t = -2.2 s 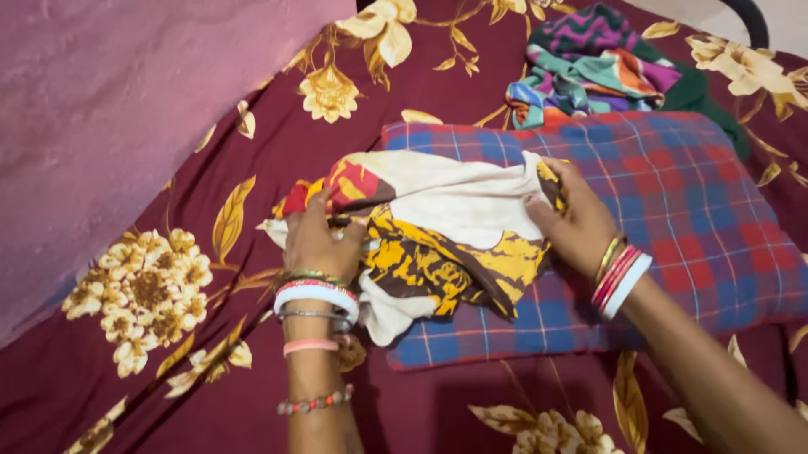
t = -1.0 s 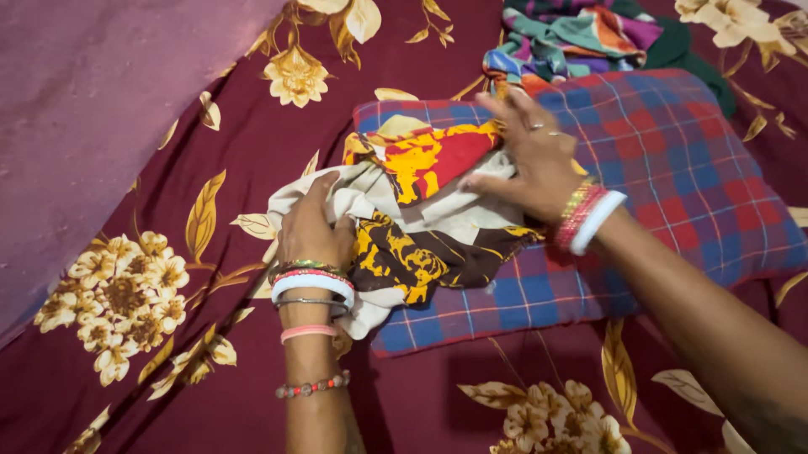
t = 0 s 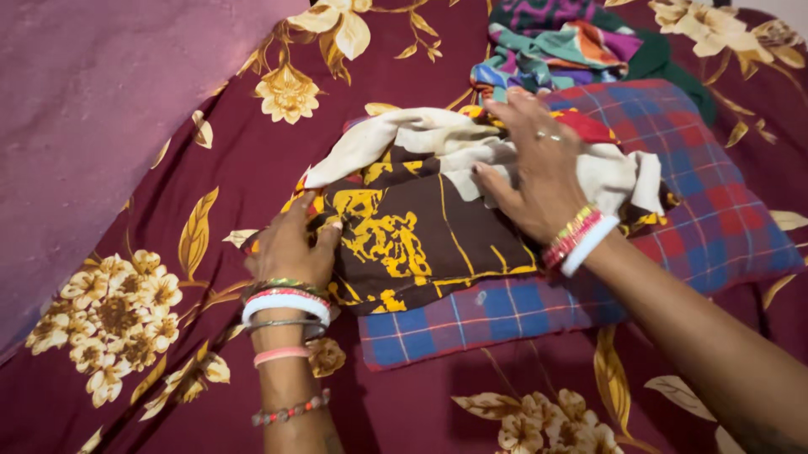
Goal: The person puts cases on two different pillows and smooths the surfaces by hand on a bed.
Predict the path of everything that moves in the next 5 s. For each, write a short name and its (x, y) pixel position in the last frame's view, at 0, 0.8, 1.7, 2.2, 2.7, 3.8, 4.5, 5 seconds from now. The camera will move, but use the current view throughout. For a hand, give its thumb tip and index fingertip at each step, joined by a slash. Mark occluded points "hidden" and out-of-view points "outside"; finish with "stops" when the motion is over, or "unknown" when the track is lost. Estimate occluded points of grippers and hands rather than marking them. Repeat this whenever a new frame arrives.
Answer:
white, brown, yellow and red patterned pillowcase: (442, 208) (472, 235) (467, 203) (473, 199) (465, 184) (460, 180) (460, 187) (465, 170)
left hand: (335, 228)/(305, 191) (378, 272)/(373, 266) (310, 199)/(258, 157) (369, 237)/(343, 183) (352, 225)/(288, 182) (446, 254)/(406, 185) (405, 227)/(392, 182) (535, 271)/(517, 236)
right hand: (483, 170)/(497, 106) (582, 168)/(593, 137) (507, 59)/(518, 28) (505, 155)/(514, 135) (545, 118)/(553, 99) (567, 163)/(578, 123) (590, 159)/(601, 133) (595, 147)/(592, 128)

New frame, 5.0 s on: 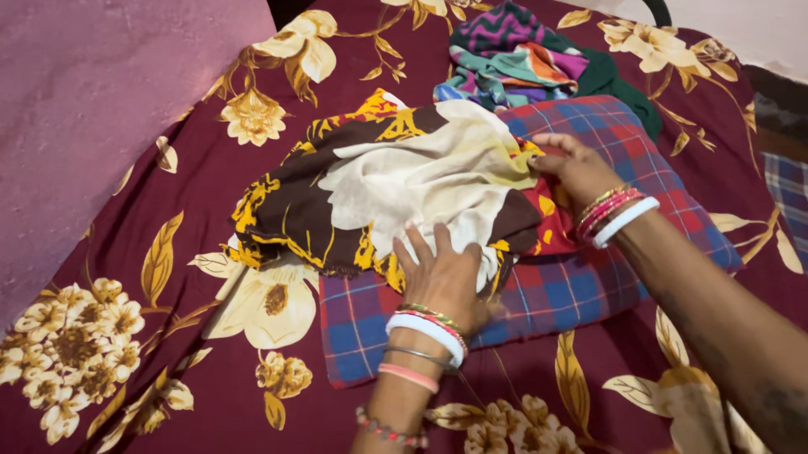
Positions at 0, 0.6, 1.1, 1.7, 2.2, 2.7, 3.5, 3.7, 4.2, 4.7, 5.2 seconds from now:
white, brown, yellow and red patterned pillowcase: (410, 189) (404, 205) (396, 208) (387, 215) (359, 230) (364, 238) (396, 219) (397, 216) (420, 171) (389, 184) (392, 181)
blue and red plaid pillow: (530, 246) (530, 246) (530, 246) (530, 246) (530, 246) (530, 246) (530, 246) (530, 246) (538, 237) (478, 296) (484, 315)
left hand: (481, 285)/(462, 251) (294, 285)/(311, 268) (313, 314)/(312, 309) (366, 315)/(333, 224) (306, 242)/(301, 163) (346, 265)/(361, 246) (382, 296)/(316, 205) (383, 289)/(323, 204) (333, 205)/(324, 155) (307, 173)/(313, 129) (258, 172)/(238, 120)
right hand: (533, 160)/(530, 142) (554, 174)/(555, 167) (542, 215)/(549, 162) (482, 215)/(501, 147) (419, 263)/(365, 240) (501, 249)/(466, 249) (486, 164)/(470, 120) (484, 161)/(478, 122) (517, 106)/(522, 99) (481, 193)/(489, 197) (461, 108)/(458, 123)

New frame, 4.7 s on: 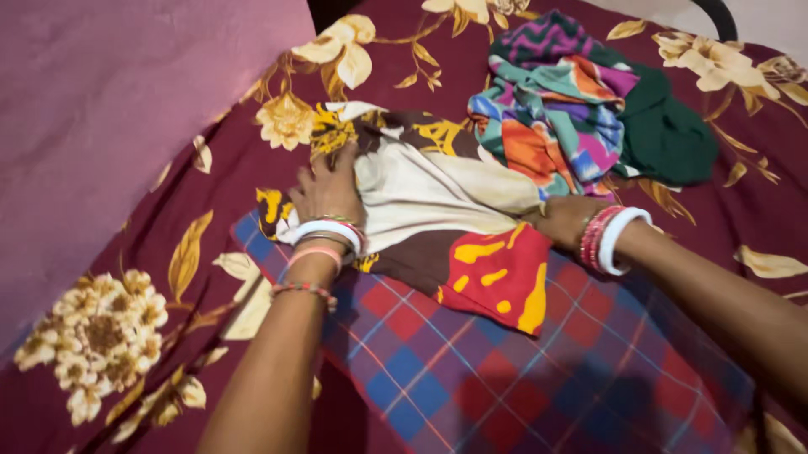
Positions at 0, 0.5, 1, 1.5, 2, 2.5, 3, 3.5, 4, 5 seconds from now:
white, brown, yellow and red patterned pillowcase: (429, 208) (434, 206) (436, 193) (392, 188) (402, 202) (417, 220) (438, 233) (404, 232) (398, 235) (383, 226)
blue and red plaid pillow: (518, 334) (524, 353) stops
left hand: (349, 193)/(359, 151) (303, 191)/(289, 141) (346, 269)/(319, 237) (334, 257)/(267, 195) (326, 251)/(328, 244) (315, 293)/(313, 283) (360, 287)/(326, 218) (336, 304)/(334, 222) (312, 281)/(311, 204) (380, 285)/(300, 226)
right hand: (525, 223)/(533, 228) (510, 135)/(505, 150) (525, 112)/(516, 122) (389, 219)/(342, 174) (455, 214)/(462, 158) (512, 236)/(515, 245) (470, 91)/(463, 96) (410, 130)/(393, 116) (379, 138)/(380, 116) (465, 232)/(433, 150)

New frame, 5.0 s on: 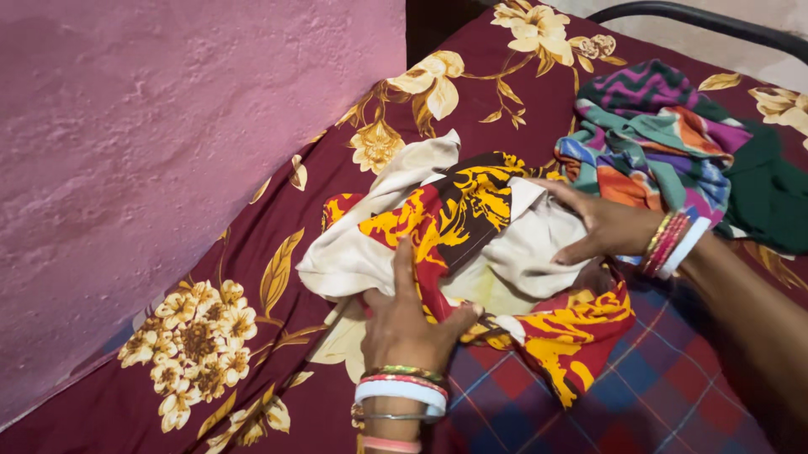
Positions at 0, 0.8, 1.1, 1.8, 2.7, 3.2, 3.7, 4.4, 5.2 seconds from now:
white, brown, yellow and red patterned pillowcase: (467, 246) (354, 199) (354, 199) (354, 199) (349, 199) (373, 210) (388, 207) (378, 215) (372, 192)
blue and red plaid pillow: (593, 385) (535, 326) (530, 330) (599, 422) (495, 360) stops
left hand: (467, 306)/(393, 239) (415, 297)/(344, 250) (426, 286)/(346, 247) (454, 366)/(365, 303) (373, 256)/(336, 209) (369, 228)/(342, 186) (321, 193)/(320, 175) (238, 192)/(255, 187) (296, 220)/(251, 175)
right hand: (554, 262)/(526, 176) (497, 215)/(508, 174) (538, 236)/(560, 205) (582, 286)/(606, 243) (451, 219)/(440, 173) (473, 213)/(473, 200) (483, 176)/(489, 161) (512, 161)/(512, 160) (472, 206)/(486, 141)

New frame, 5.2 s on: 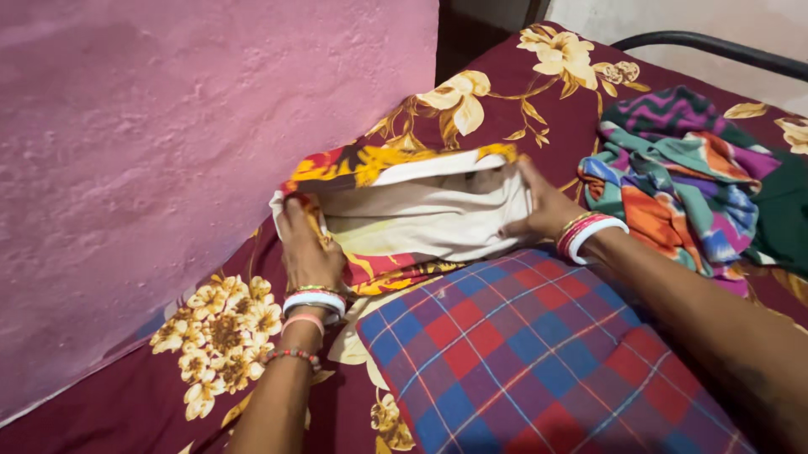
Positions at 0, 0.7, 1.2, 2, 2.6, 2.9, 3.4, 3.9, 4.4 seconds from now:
white, brown, yellow and red patterned pillowcase: (404, 214) (425, 210) (417, 232) (395, 238) (423, 234) (419, 203) (417, 234) (422, 235) (438, 244)
left hand: (330, 242)/(289, 198) (326, 250)/(284, 221) (352, 288)/(331, 265) (346, 294)/(319, 275) (303, 264)/(296, 252) (290, 191)/(276, 186) (344, 283)/(341, 265) (361, 336)/(358, 290) (375, 353)/(371, 314)
right hand: (504, 228)/(516, 162) (532, 212)/(552, 139) (565, 239)/(550, 216) (491, 224)/(490, 213) (537, 182)/(534, 180) (535, 163)/(527, 144) (549, 230)/(548, 194) (585, 258)/(561, 231) (606, 247)/(587, 232)

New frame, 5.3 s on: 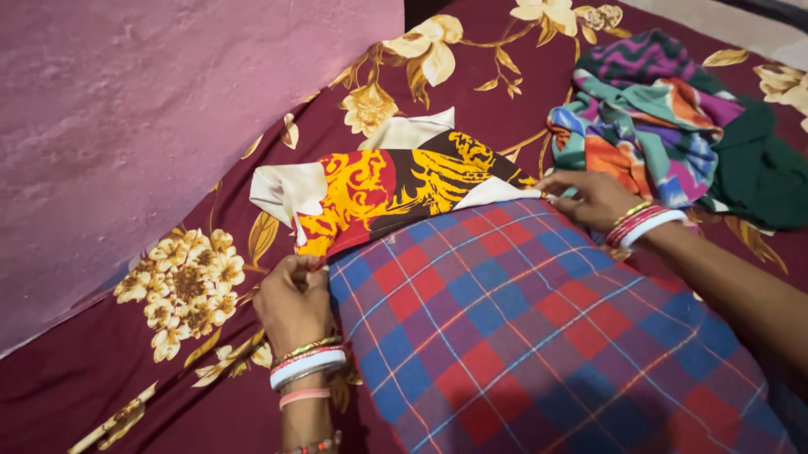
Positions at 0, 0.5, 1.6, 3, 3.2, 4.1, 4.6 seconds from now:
white, brown, yellow and red patterned pillowcase: (398, 187) (408, 211) (415, 231) (420, 214) (426, 213) (429, 241) (432, 235)
left hand: (319, 271)/(314, 267) (358, 321)/(336, 313) (349, 323)/(348, 294) (472, 298)/(449, 229) (465, 304)/(439, 229) (406, 352)/(389, 342) (436, 256)/(405, 218)
right hand: (552, 200)/(544, 190) (583, 242)/(572, 240) (438, 329)/(429, 279) (576, 247)/(584, 244) (587, 261)/(595, 264) (590, 339)/(578, 323) (531, 190)/(542, 189)

